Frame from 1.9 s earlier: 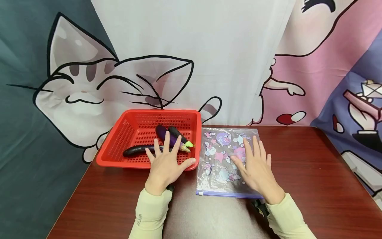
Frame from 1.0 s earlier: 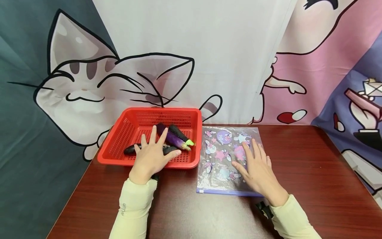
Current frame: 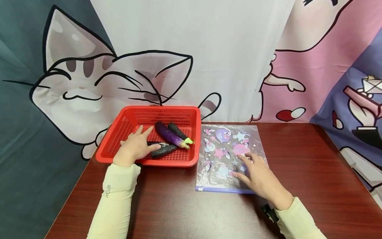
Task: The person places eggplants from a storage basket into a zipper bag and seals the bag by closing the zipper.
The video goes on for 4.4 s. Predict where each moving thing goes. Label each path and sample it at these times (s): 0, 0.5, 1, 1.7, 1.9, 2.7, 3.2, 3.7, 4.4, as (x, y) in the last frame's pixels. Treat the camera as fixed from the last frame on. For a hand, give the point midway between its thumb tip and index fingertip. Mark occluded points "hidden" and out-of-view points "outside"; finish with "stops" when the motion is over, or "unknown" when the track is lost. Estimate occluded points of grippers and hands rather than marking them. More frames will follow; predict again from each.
left hand: (154, 137) (150, 141) (144, 143) (138, 145) (138, 145) (133, 145) (131, 143) (131, 141) (134, 142)
right hand: (235, 166) (236, 173) (235, 182) (235, 193) (236, 195) (239, 191) (240, 190) (240, 184) (239, 180)

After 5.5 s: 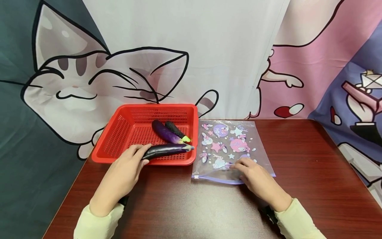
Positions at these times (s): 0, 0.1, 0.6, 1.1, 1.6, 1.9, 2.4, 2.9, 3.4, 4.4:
slender dark glossy eggplant: (165, 150) (167, 151) (177, 158) (189, 167) (198, 173) (202, 174) (205, 175) (208, 174) (211, 175) (218, 174)
left hand: (149, 154) (151, 155) (162, 162) (175, 170) (182, 176) (187, 179) (192, 180) (195, 180) (200, 181) (204, 182)
right hand: (236, 173) (236, 173) (236, 172) (236, 172) (236, 172) (236, 172) (236, 171) (234, 170) (235, 167) (233, 165)

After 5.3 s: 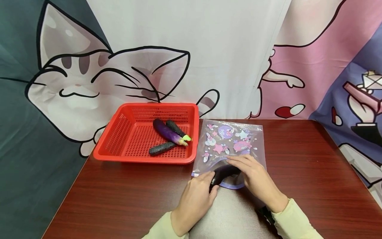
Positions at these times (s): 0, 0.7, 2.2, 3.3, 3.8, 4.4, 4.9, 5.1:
slender dark glossy eggplant: (225, 171) (228, 168) (229, 164) (233, 167) stops
left hand: (216, 180) (221, 177) (232, 169) (232, 177) (209, 167) (184, 142) (171, 125) (168, 119)

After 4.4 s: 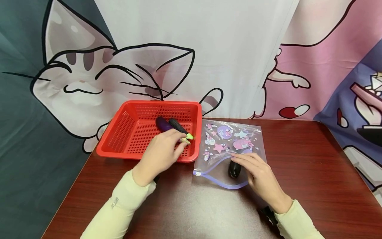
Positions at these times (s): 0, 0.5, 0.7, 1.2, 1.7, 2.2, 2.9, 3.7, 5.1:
left hand: (186, 141) (174, 124) (171, 118) (168, 113) (166, 119) (162, 125) (160, 126) (156, 126) (159, 124)

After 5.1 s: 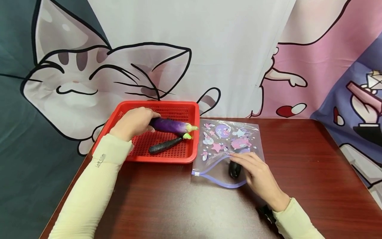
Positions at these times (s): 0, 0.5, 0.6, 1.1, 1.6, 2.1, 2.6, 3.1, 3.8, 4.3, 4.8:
thick purple eggplant with pale stem: (169, 125) (173, 127) (173, 126) (179, 138) (186, 150) (191, 167) (201, 178) (205, 180) (213, 172) (221, 168) (224, 166)
left hand: (156, 124) (158, 128) (159, 129) (164, 144) (169, 157) (173, 175) (180, 188) (184, 195) (198, 196) (211, 192) (217, 187)

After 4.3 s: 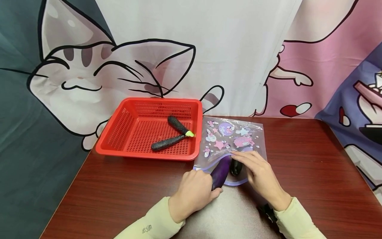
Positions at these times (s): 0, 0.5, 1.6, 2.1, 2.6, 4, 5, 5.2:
thick purple eggplant with pale stem: (223, 166) (226, 164) (229, 163) stops
left hand: (213, 190) (219, 185) (226, 177) (225, 168) (229, 164) (230, 173) (189, 127) (179, 120)

